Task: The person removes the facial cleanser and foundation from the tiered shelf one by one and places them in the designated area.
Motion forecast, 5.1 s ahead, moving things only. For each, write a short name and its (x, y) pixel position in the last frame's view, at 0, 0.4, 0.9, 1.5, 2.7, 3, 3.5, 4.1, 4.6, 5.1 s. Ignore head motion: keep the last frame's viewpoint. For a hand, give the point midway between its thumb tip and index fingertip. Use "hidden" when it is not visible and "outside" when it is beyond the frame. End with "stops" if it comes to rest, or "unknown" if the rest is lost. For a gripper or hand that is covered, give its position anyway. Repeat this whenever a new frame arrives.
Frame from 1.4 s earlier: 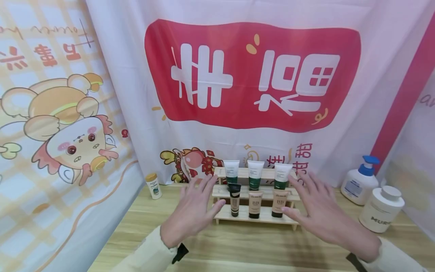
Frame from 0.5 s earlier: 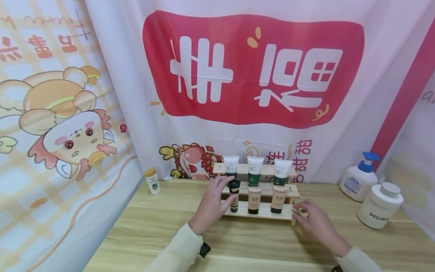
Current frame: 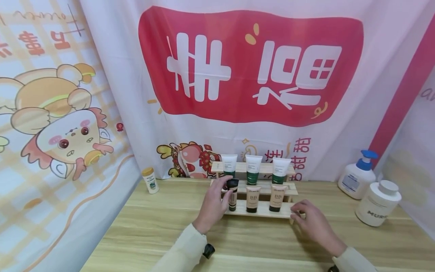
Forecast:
black and beige foundation tube: (232, 194) (222, 191) (196, 184) (201, 195) stops
beige BB cream tube: (252, 199) (252, 199) (252, 199) (252, 199) (252, 199) (252, 199) (252, 199) (251, 199) (213, 190) (192, 188)
left hand: (229, 182) (217, 179) (193, 169) (200, 176) (204, 174) (227, 182) (249, 192) (246, 190) (210, 179) (190, 173)

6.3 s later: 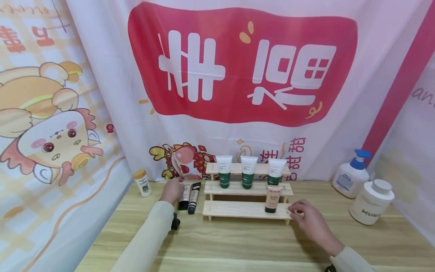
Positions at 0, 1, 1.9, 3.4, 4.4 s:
beige BB cream tube: (273, 199) (273, 199) (273, 200) (228, 190) (170, 198)
left hand: (180, 182) (228, 174) (270, 193) (226, 179) (167, 181)

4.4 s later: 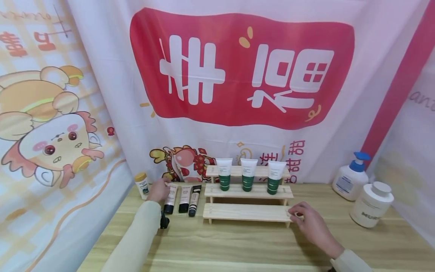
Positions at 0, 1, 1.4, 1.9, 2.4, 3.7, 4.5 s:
white and green facial cleanser tube: (224, 175) (224, 175) (225, 174) (223, 176) (212, 189) (189, 243) (190, 253)
left hand: (167, 184) (214, 161) (218, 162) (218, 165) (206, 176) (185, 221) (213, 183)

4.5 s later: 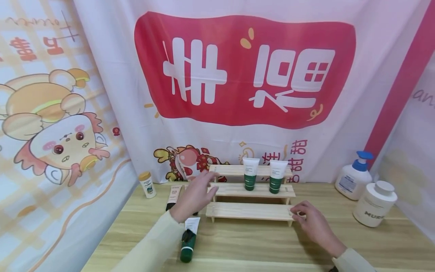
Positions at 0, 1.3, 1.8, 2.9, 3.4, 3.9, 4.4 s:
white and green facial cleanser tube: (250, 174) (252, 174) (246, 175) (172, 230) stops
left hand: (216, 182) (248, 163) (242, 162) (173, 211) (172, 217) (177, 208) (232, 187)

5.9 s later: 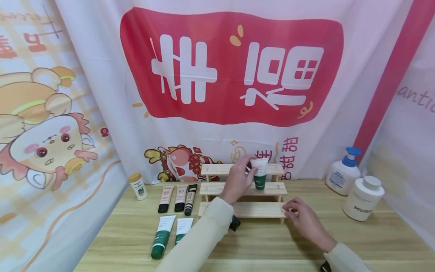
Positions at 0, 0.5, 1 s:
white and green facial cleanser tube: (260, 174) (227, 176) (166, 204)
left hand: (254, 163) (222, 164) (166, 186)

